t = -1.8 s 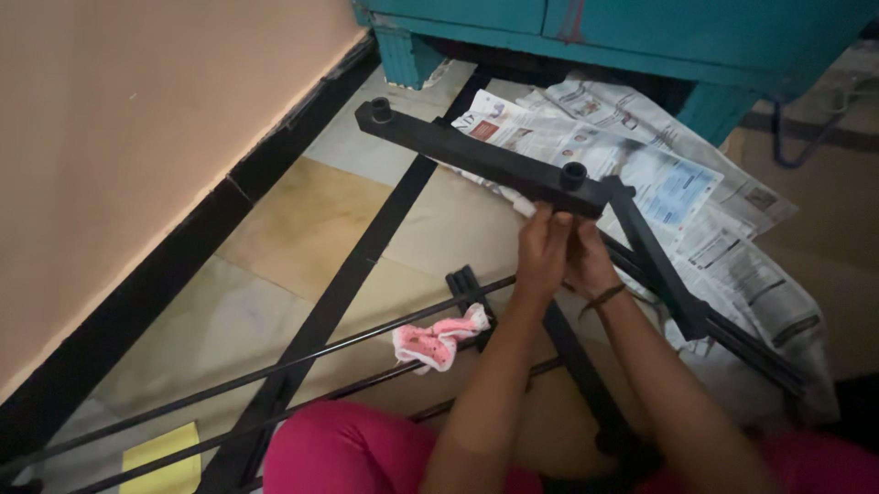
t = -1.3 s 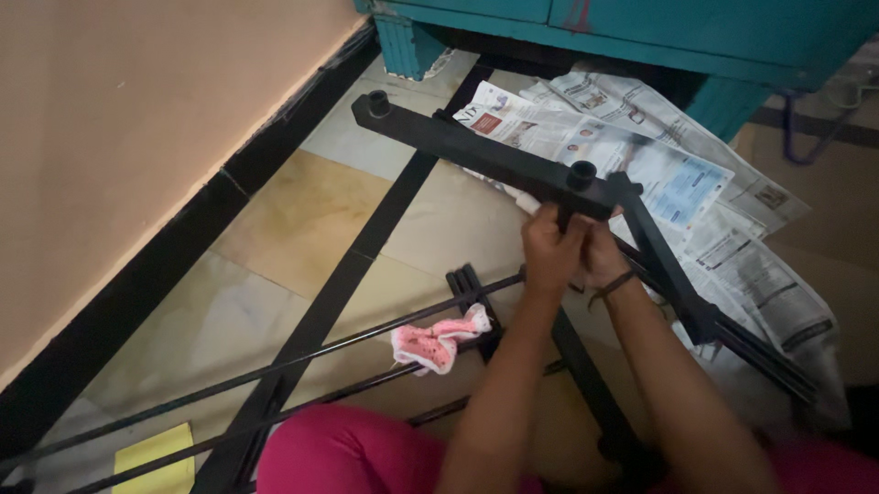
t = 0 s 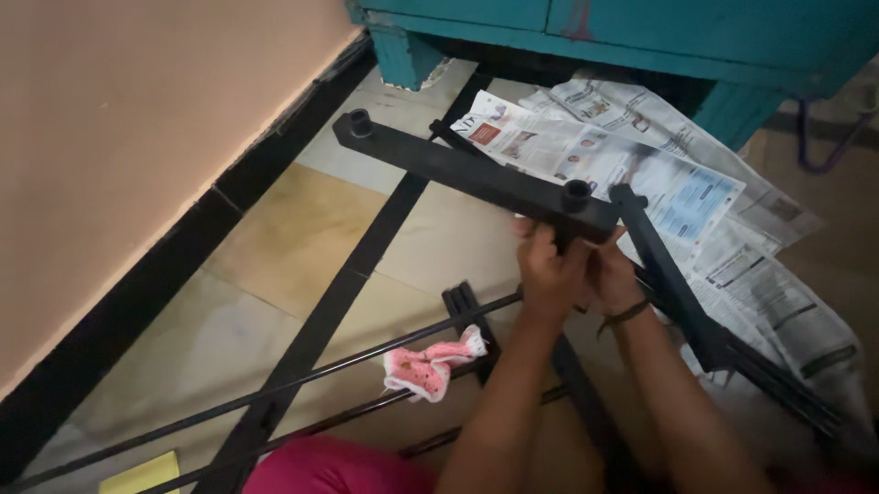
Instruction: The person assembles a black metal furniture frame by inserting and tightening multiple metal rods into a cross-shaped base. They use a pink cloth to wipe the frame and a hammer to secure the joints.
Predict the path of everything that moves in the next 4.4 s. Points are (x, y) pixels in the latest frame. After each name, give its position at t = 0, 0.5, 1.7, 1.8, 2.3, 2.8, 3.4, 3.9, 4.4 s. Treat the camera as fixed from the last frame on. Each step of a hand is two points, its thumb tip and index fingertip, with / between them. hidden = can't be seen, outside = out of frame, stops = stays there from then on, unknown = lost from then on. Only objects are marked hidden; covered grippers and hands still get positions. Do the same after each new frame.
left hand: (580, 235)/(572, 221) (582, 227)/(574, 223) (581, 238)/(580, 227) (578, 237)/(578, 224) (571, 235)/(578, 233) (572, 235)/(576, 229) (574, 236)/(554, 214) (580, 225)/(569, 210) (638, 218)/(585, 195)
right hand: (611, 234)/(566, 218) (605, 231)/(559, 211) (587, 230)/(541, 214) (591, 227)/(545, 211) (578, 221)/(543, 218) (573, 220)/(544, 209) (590, 227)/(564, 217) (631, 213)/(568, 204) (582, 247)/(546, 231)

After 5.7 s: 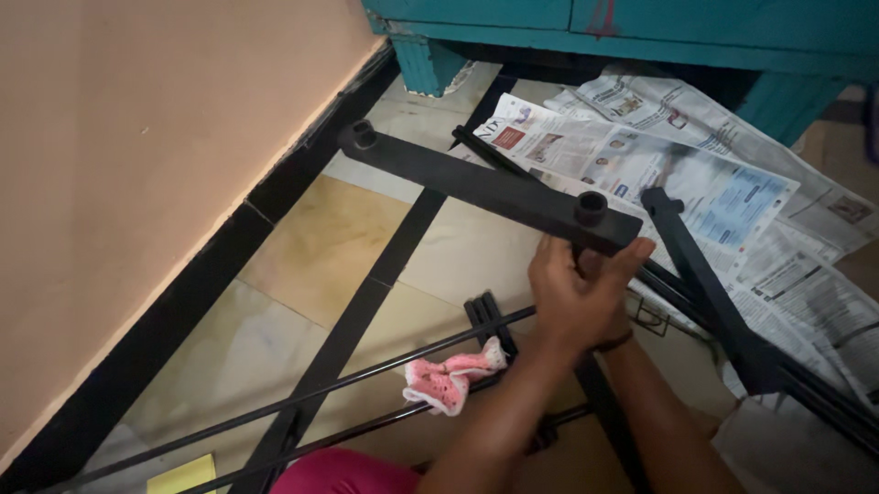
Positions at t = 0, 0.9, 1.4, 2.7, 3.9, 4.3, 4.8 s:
black plastic side bar with two sockets: (490, 189) (490, 191) (495, 188) (488, 170) (486, 164) (555, 199) (698, 303)
left hand: (645, 244)/(612, 225) (555, 228)/(566, 252) (561, 238)/(564, 230) (561, 211)/(585, 227) (519, 283)/(497, 292) (528, 288)/(507, 282) (533, 336)/(526, 323)
right hand: (602, 252)/(567, 231) (594, 252)/(581, 223) (617, 229)/(570, 252) (580, 245)/(578, 261) (529, 185)/(540, 171) (619, 199)/(627, 216) (749, 342)/(722, 324)

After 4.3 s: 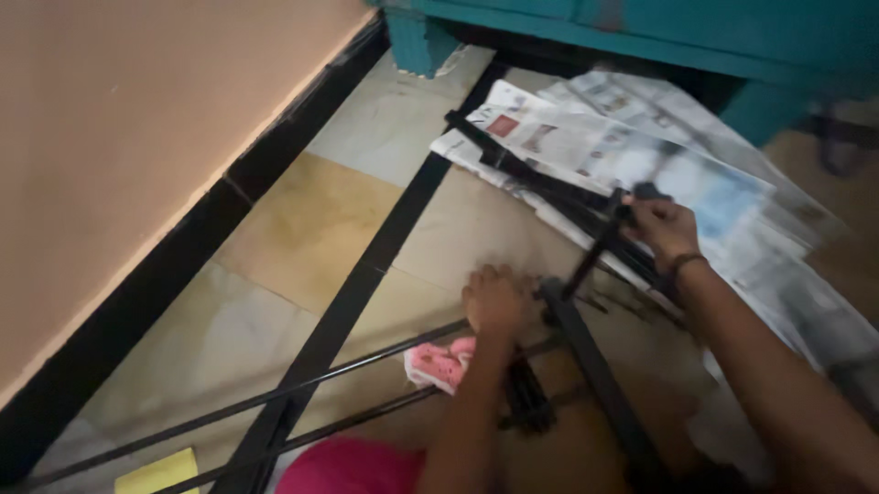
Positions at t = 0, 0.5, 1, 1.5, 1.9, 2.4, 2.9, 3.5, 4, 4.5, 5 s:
black plastic side bar with two sockets: (563, 192) (709, 305) (761, 333) (854, 397) (825, 381) (826, 422) (782, 415) (729, 439) (692, 389) (755, 390) (764, 399)
pink cloth with white trim: (438, 364) (438, 364) (438, 364) (438, 364) (438, 364) (438, 364) (438, 364) (514, 375) outside (712, 457) outside
left hand: (530, 281)/(507, 274) (537, 329)/(530, 315) (556, 400)/(553, 383) (582, 453)/(572, 411) outside/(617, 431) outside/(639, 459) (548, 458)/(529, 409) (500, 393)/(486, 388) outside/(728, 483) (811, 391)/(766, 376) (630, 458)/(627, 448)
right hand: (627, 197)/(632, 215) (753, 346)/(724, 327) (737, 421)/(712, 364) (685, 485)/(711, 396) (658, 481)/(666, 405) (724, 461)/(679, 403) (745, 426)/(706, 405) (771, 417)/(680, 408) (713, 399)/(644, 385) (776, 407)/(699, 369) (787, 395)/(708, 407)

